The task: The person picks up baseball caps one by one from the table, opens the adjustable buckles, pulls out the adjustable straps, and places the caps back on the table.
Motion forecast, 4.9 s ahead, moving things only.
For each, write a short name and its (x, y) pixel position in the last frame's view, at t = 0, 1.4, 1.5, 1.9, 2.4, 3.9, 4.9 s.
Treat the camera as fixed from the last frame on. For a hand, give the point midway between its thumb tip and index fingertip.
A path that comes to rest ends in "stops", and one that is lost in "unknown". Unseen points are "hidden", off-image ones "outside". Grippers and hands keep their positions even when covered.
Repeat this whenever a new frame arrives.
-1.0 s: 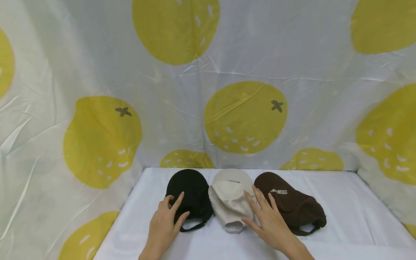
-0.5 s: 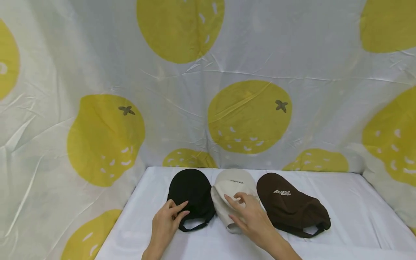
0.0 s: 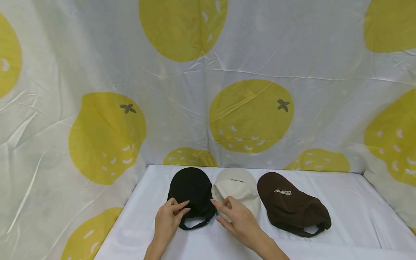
black baseball cap: (192, 196) (190, 197) (190, 197) (190, 203) (194, 217) (222, 229) (213, 219)
left hand: (185, 207) (186, 207) (187, 207) (186, 206) (188, 207) (211, 205) (201, 194)
right hand: (209, 212) (192, 205) (193, 205) (193, 205) (196, 205) (228, 210) (235, 237)

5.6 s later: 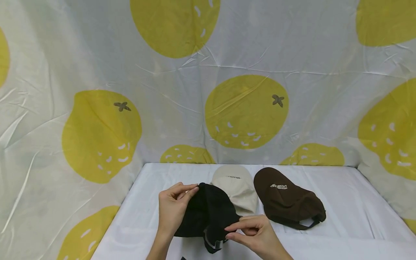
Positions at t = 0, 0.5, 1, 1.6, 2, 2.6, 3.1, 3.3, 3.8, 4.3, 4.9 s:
black baseball cap: (206, 213) (204, 213) (199, 214) (200, 205) (198, 196) (197, 195) (198, 195) (198, 195) (199, 195) (202, 195) (203, 195)
left hand: (194, 189) (193, 189) (189, 187) (192, 192) (208, 202) (215, 207) (216, 209) (216, 208) (215, 208) (219, 212) (222, 214)
right hand: (224, 234) (220, 235) (218, 226) (213, 205) (218, 196) (222, 194) (222, 194) (222, 194) (226, 191) (231, 187) (233, 185)

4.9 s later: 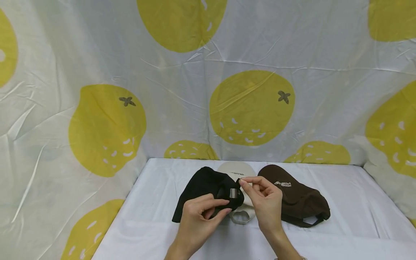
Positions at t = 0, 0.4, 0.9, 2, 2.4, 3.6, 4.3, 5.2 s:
black baseball cap: (207, 191) (207, 190) (206, 189) (203, 189) (203, 189) (201, 185) stops
left hand: (227, 210) (224, 207) (221, 204) (216, 203) (215, 202) (207, 193) (207, 194) (212, 190)
right hand: (237, 182) (237, 182) (238, 181) (234, 182) (234, 184) (224, 193) stops

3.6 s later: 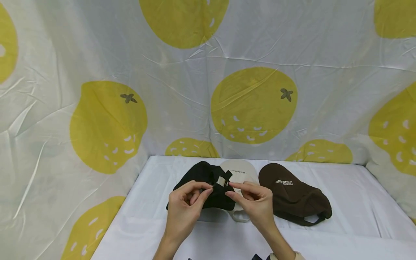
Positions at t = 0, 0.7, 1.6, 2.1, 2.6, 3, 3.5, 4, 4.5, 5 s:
left hand: (209, 191) (208, 192) (214, 188) (211, 186) (208, 187) (207, 189) (206, 192) (209, 195) (209, 197) (210, 203)
right hand: (226, 191) (225, 190) (227, 188) (225, 189) (226, 189) (226, 189) (223, 191) (215, 203) (213, 206) (213, 205)

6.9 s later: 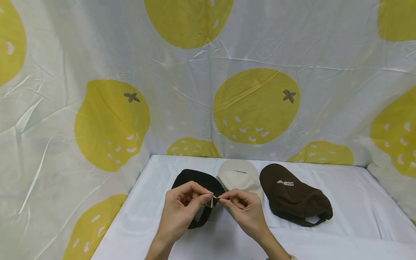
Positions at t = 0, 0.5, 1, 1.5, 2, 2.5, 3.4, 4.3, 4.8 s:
left hand: (207, 198) (193, 196) (210, 195) (212, 198) (213, 203) (212, 202) (209, 199) (207, 192) (189, 187)
right hand: (216, 202) (219, 197) (217, 202) (214, 205) (213, 206) (213, 204) (214, 205) (214, 206) (209, 212)

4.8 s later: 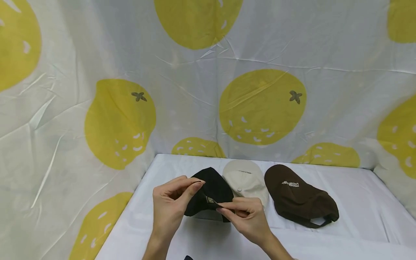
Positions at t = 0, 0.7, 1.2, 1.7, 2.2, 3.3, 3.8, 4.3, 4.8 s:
black baseball cap: (209, 193) (211, 194) (212, 195) (211, 194) (212, 193) (219, 188) (219, 189) (222, 191) (224, 192)
left hand: (197, 185) (203, 185) (208, 189) (203, 185) (204, 183) (224, 189) (221, 186) (220, 188) (223, 191)
right hand: (215, 210) (215, 209) (216, 210) (217, 208) (219, 204) (236, 192) (234, 195) stops

